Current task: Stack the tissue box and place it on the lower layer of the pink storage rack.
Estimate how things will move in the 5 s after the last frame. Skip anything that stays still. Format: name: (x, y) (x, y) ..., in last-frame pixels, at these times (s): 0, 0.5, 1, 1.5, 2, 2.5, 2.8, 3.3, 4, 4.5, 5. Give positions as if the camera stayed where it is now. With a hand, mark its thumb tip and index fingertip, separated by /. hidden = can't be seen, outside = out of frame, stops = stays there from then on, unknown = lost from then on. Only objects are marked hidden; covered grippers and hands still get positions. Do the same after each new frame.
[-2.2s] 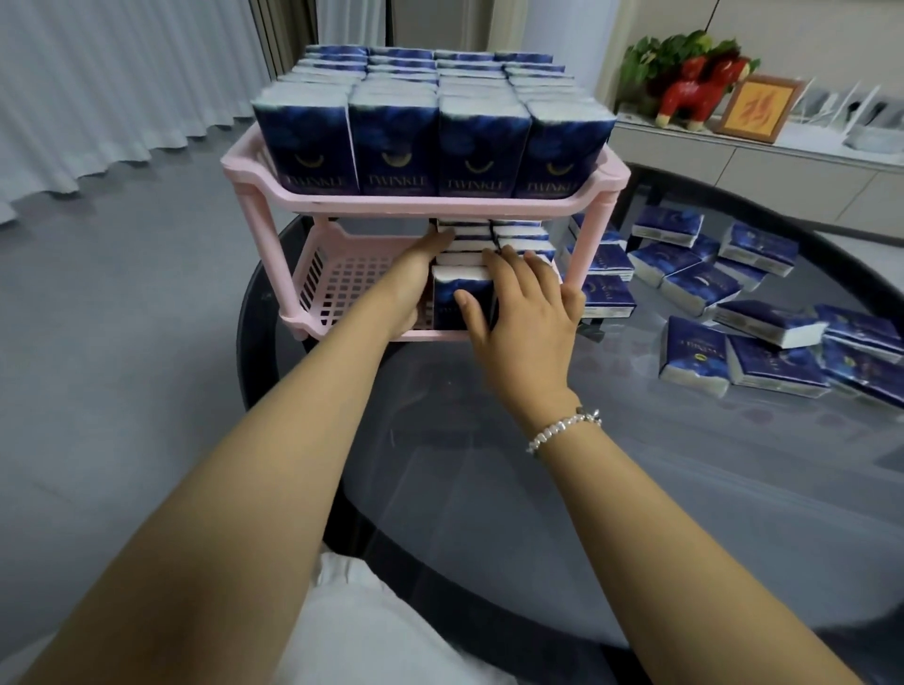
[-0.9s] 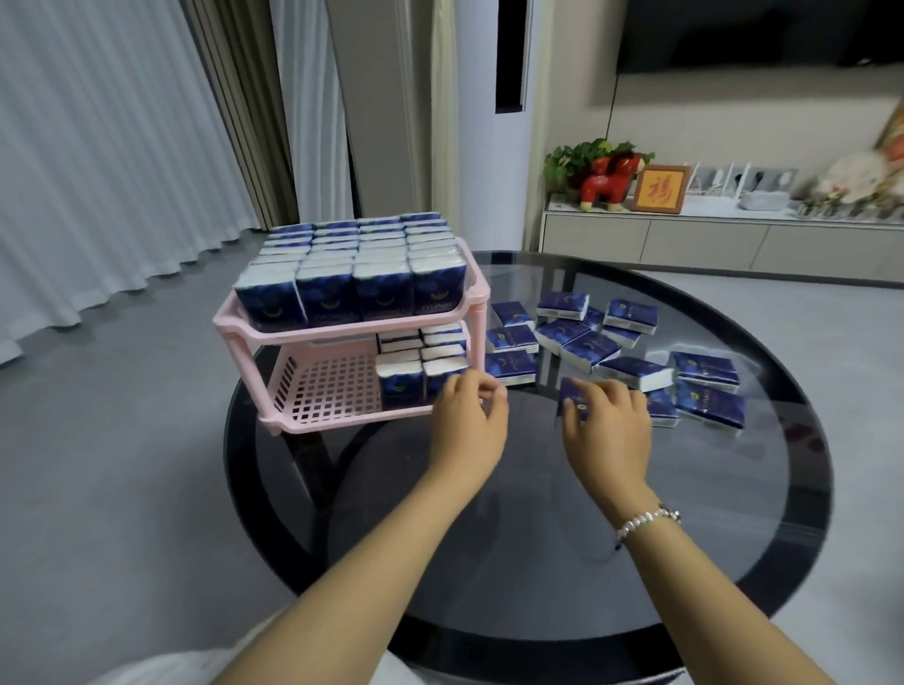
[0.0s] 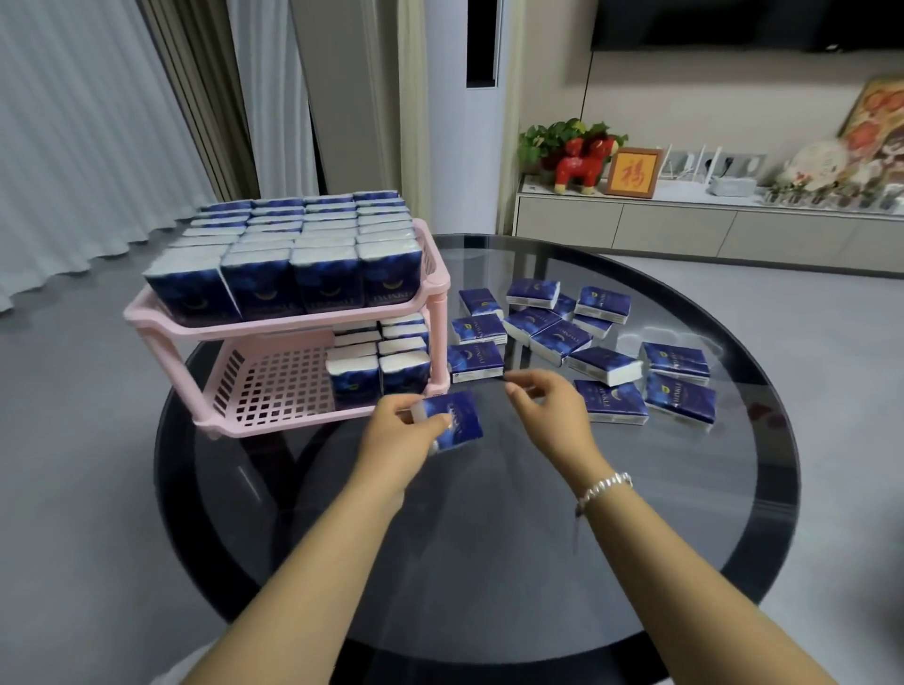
blue tissue pack: (451, 421) (435, 428) (464, 434) (448, 438) (446, 443) (450, 447) (462, 419) (472, 427) (437, 454) (402, 495) (355, 466)
blue tissue pack: (476, 360) (476, 366) (487, 396) (448, 404) (444, 409) (452, 413) (468, 408) (471, 412) (435, 431) (405, 476) (362, 464)
blue tissue pack: (479, 329) (479, 329) (479, 329) (479, 329) (472, 332) (517, 369) (499, 395) (500, 407) (460, 415) (424, 459) (376, 460)
blue tissue pack: (605, 364) (605, 364) (605, 364) (605, 364) (605, 364) (605, 364) (605, 364) (605, 361) (523, 392) (466, 439) (412, 445)
left hand: (445, 411)/(432, 396) (428, 384)/(436, 394) (450, 384)/(463, 384) (444, 393)/(446, 393) (442, 397)/(446, 395) (453, 399)/(454, 397) (470, 388)/(467, 380) (496, 398)/(485, 387) (454, 396)/(461, 402) (419, 418)/(445, 427) (408, 471)/(399, 416)
right hand: (508, 381)/(502, 375) (468, 369)/(486, 368) (502, 391)/(507, 396) (483, 330)/(479, 324) (469, 340)/(486, 331) (513, 356)/(530, 355) (510, 382)/(512, 378) (584, 351)/(606, 340) (539, 413)/(530, 370) (477, 413)/(455, 420) (403, 467)/(393, 441)

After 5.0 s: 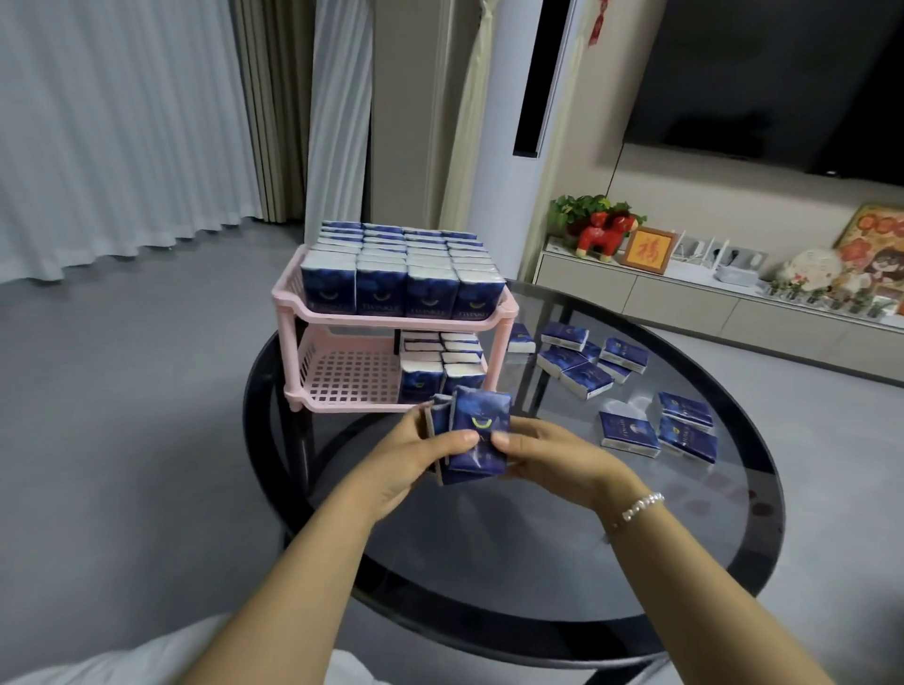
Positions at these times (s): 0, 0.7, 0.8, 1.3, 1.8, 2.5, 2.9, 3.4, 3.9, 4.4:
blue tissue pack: (438, 438) (442, 419) (438, 418) (438, 413) (365, 349) (372, 334) (377, 331) (382, 322) (382, 331) hidden
blue tissue pack: (445, 436) (446, 435) (445, 433) (443, 425) (367, 360) (371, 339) (378, 339) (382, 329) (382, 336) hidden
blue tissue pack: (453, 436) (453, 455) (451, 452) (446, 440) (366, 375) (363, 348) (369, 348) (374, 339) (375, 343) hidden
blue tissue pack: (479, 431) (451, 492) (453, 488) (449, 476) (370, 408) (369, 371) (377, 364) (381, 357) (380, 359) (388, 359)
left hand: (484, 445)/(468, 408) (460, 499)/(410, 406) (460, 490)/(406, 406) (456, 491)/(417, 397) (379, 419)/(351, 341) (373, 370)/(358, 331) (374, 368)/(374, 340) (374, 363)/(374, 346) (381, 363)/(378, 345) (392, 356)/(378, 334)
right hand: (481, 440)/(463, 426) (473, 511)/(447, 413) (472, 509)/(440, 416) (466, 490)/(445, 409) (384, 419)/(380, 351) (369, 371)/(373, 335) (381, 369)/(376, 339) (389, 353)/(392, 336) (379, 345)/(390, 334) (426, 375)/(422, 355)

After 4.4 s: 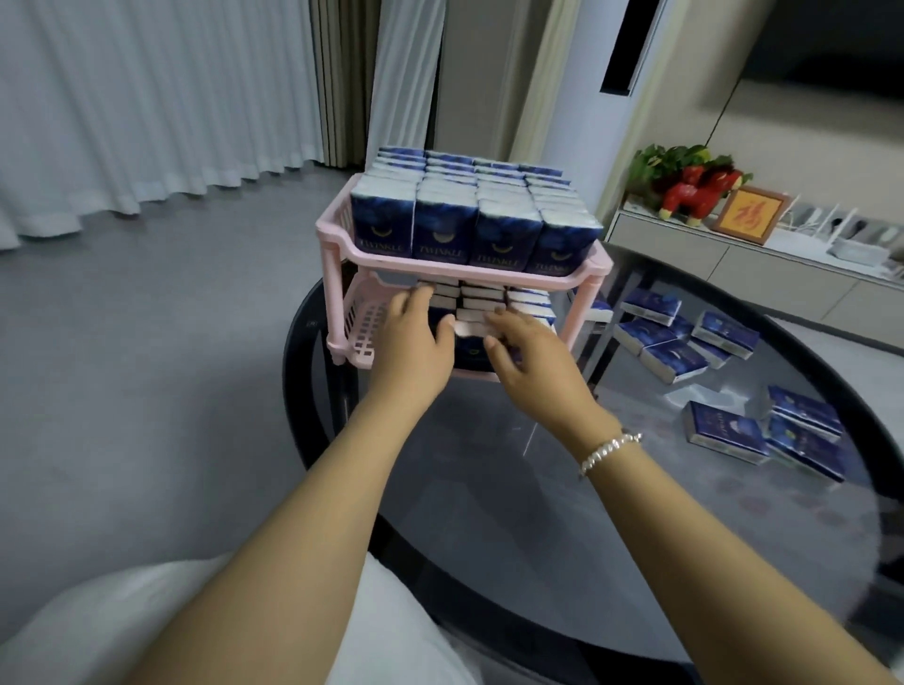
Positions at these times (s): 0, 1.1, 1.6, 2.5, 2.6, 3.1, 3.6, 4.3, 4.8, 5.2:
blue tissue pack: (726, 431) (714, 426) (685, 418) (669, 412) (669, 406) (651, 403) (640, 398) (479, 379) (447, 354) (445, 371)
blue tissue pack: (805, 448) (805, 448) (791, 439) (701, 411) (695, 407) (671, 405) (662, 400) (499, 387) (461, 358) (446, 389)
blue tissue pack: (804, 411) (804, 411) (804, 411) (804, 411) (804, 411) (778, 399) (727, 432) (562, 405) (464, 401) (441, 432)
left hand: (448, 312)/(433, 285) (707, 423)/(690, 404) (684, 418)/(670, 404) (692, 394)/(684, 396) (732, 396)/(684, 396) (690, 401)/(664, 393) (679, 398)/(653, 392) (505, 369)/(488, 326) (468, 388)/(440, 331) (436, 446)/(414, 356)
right hand: (486, 338)/(483, 315) (743, 445)/(737, 425) (798, 433)/(813, 420) (728, 403)/(727, 407) (717, 399)/(718, 406) (789, 393)/(768, 378) (714, 413)/(727, 406) (568, 392)/(561, 375) (465, 400)/(470, 340) (442, 430)/(439, 348)

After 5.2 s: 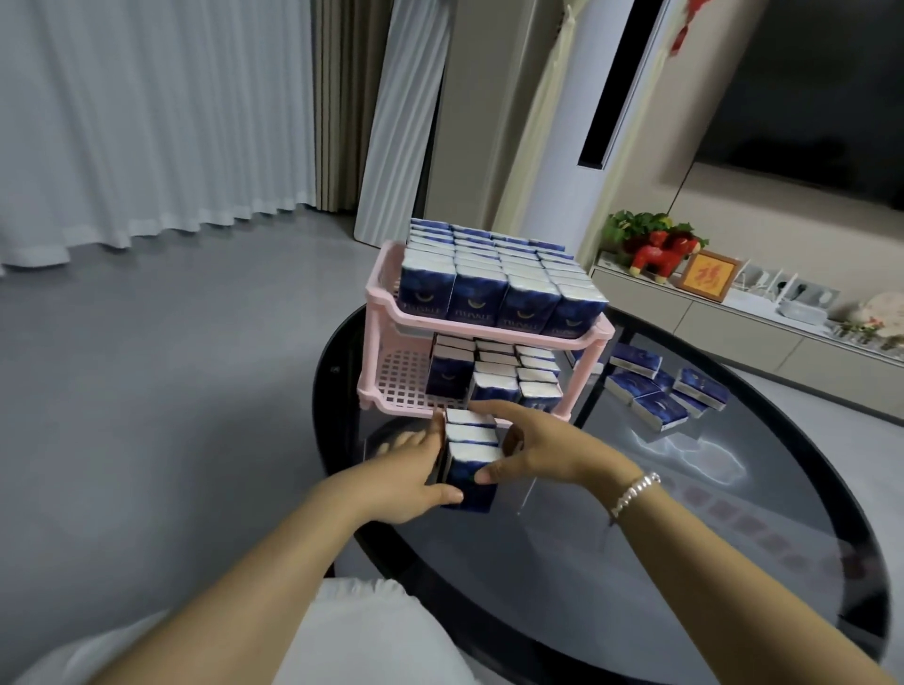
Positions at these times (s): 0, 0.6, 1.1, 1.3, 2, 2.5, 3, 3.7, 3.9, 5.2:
blue tissue pack: (470, 418) (456, 360) (455, 351) (456, 348) (450, 351) (450, 355) (450, 355) hidden hidden hidden
blue tissue pack: (472, 435) (452, 373) (453, 360) (453, 357) (448, 363) (450, 365) (450, 365) hidden hidden hidden
blue tissue pack: (469, 475) (443, 412) (446, 388) (447, 386) stops
blue tissue pack: (636, 360) (636, 360) (636, 360) (636, 360) (636, 360) (636, 360) (636, 360) (641, 360) (635, 363) (582, 501)
blue tissue pack: (702, 388) (702, 388) (702, 388) (702, 388) (702, 388) (702, 388) (702, 388) (694, 378) (683, 379) (646, 502)
blue tissue pack: (589, 355) (589, 355) (589, 355) (589, 355) (589, 355) (589, 355) (589, 355) (589, 355) (577, 351) (494, 495)
blue tissue pack: (662, 381) (662, 381) (662, 381) (662, 381) (662, 381) (662, 381) (662, 381) (662, 381) (660, 389) (626, 482)
blue tissue pack: (631, 387) (631, 387) (631, 387) (631, 387) (631, 387) (631, 387) (631, 387) (631, 387) (631, 387) (599, 564)
blue tissue pack: (660, 411) (660, 411) (660, 411) (660, 411) (660, 411) (660, 411) (660, 411) (660, 411) (660, 411) (632, 598)
left hand: (465, 488)/(440, 404) (437, 415)/(426, 355) (431, 409)/(423, 387) (433, 410)/(423, 380) (437, 412)/(425, 391) (439, 400)/(426, 369) (558, 423)/(557, 410) (661, 354)/(630, 332) (662, 350)/(625, 347) (609, 484)/(572, 470)
right hand: (476, 473)/(467, 398) (445, 405)/(440, 350) (448, 381)/(445, 334) (451, 377)/(447, 331) (442, 385)/(445, 330) (449, 386)/(459, 341) (601, 423)/(590, 410) (676, 369)/(681, 360) (668, 368)/(673, 359) (638, 508)/(617, 466)

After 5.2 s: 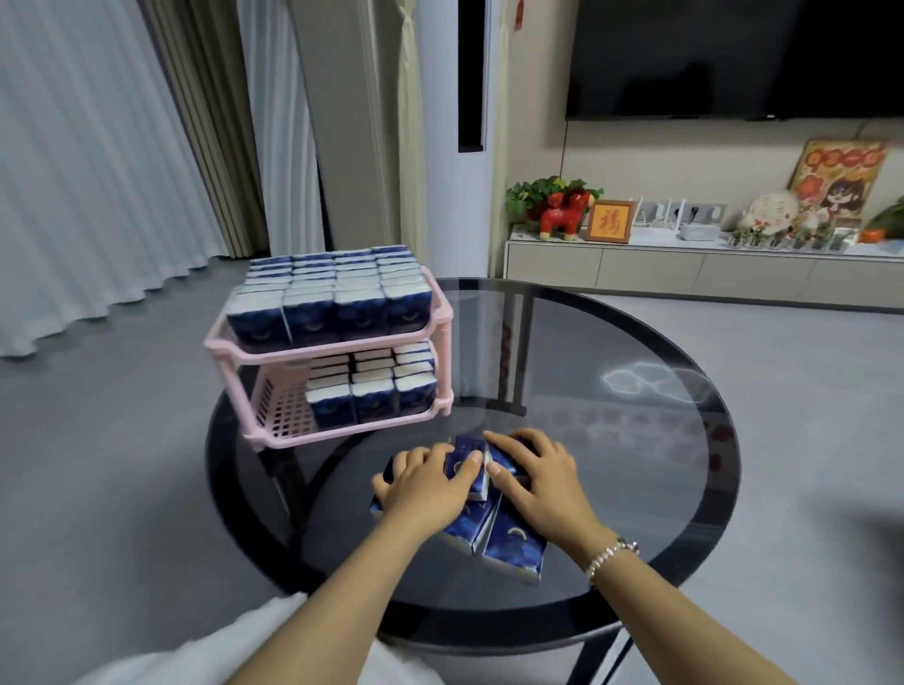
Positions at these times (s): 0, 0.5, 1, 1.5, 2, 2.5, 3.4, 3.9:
blue tissue pack: (468, 470) (450, 482) (374, 464) (325, 458) (300, 467) (291, 468) (337, 481) (324, 478)
blue tissue pack: (511, 455) (508, 453) (465, 445) (346, 448) (324, 463) (316, 461) (346, 473) (339, 470)
blue tissue pack: (387, 490) (391, 497) (396, 503) (396, 503) (391, 495) (412, 433) (366, 452) (362, 455)
blue tissue pack: (470, 445) (437, 462) (437, 462) (437, 462) (437, 462) (437, 462) (437, 462) (425, 455)
blue tissue pack: (468, 523) (448, 524) stops
left hand: (475, 449)/(455, 446) (461, 472)/(434, 456) (366, 459)/(370, 443) (333, 429)/(351, 430) (314, 442)/(314, 443) (304, 441)/(305, 451) (345, 444)/(353, 448) (339, 442)/(341, 445)
right hand: (493, 463)/(484, 431) (489, 459)/(507, 429) (462, 432)/(466, 422) (339, 439)/(330, 441) (367, 504)/(401, 477) (410, 421)/(410, 395) (427, 436)/(428, 427) (436, 450)/(445, 427)

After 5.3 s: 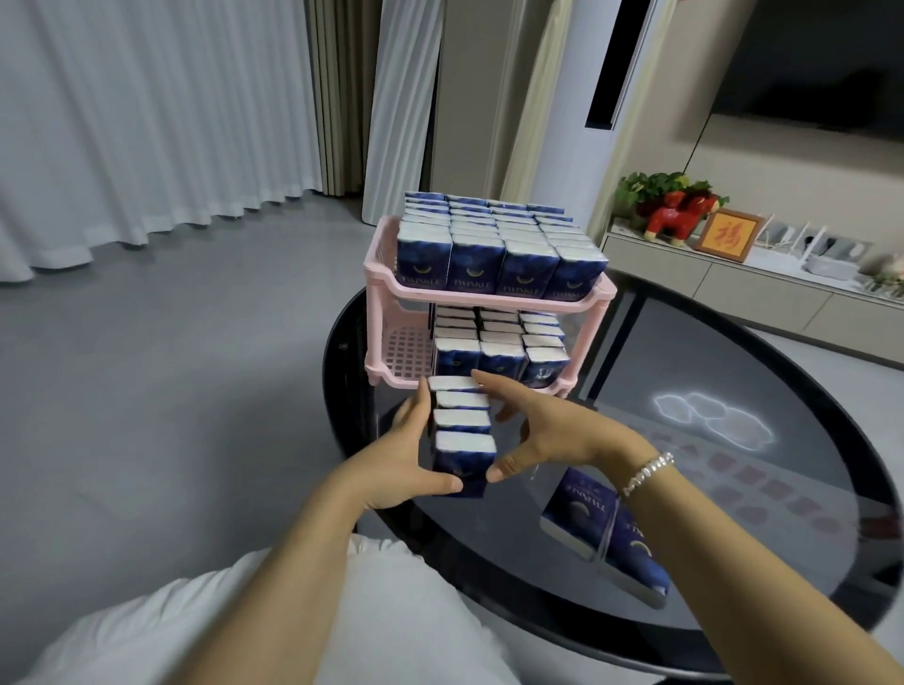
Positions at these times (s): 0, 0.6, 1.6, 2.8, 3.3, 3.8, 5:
blue tissue pack: (456, 384) (461, 387) (420, 318) (412, 302) stops
blue tissue pack: (460, 401) (465, 402) (420, 332) (412, 312) stops
blue tissue pack: (462, 419) (467, 419) (419, 347) (411, 323) (407, 315) stops
blue tissue pack: (463, 462) (460, 457) (401, 382) (400, 350) (398, 342) (410, 334) (406, 342)
left hand: (464, 480)/(425, 373) (473, 474)/(437, 369) (412, 401)/(353, 334) (399, 361)/(374, 352) (395, 361)/(374, 353) (393, 362)/(373, 350) (409, 363)/(374, 347)
right hand: (485, 475)/(472, 367) (477, 465)/(460, 373) (406, 389)/(408, 321) (395, 350)/(406, 294) (399, 339)/(407, 309) (403, 335)/(417, 313) (437, 343)/(444, 308)

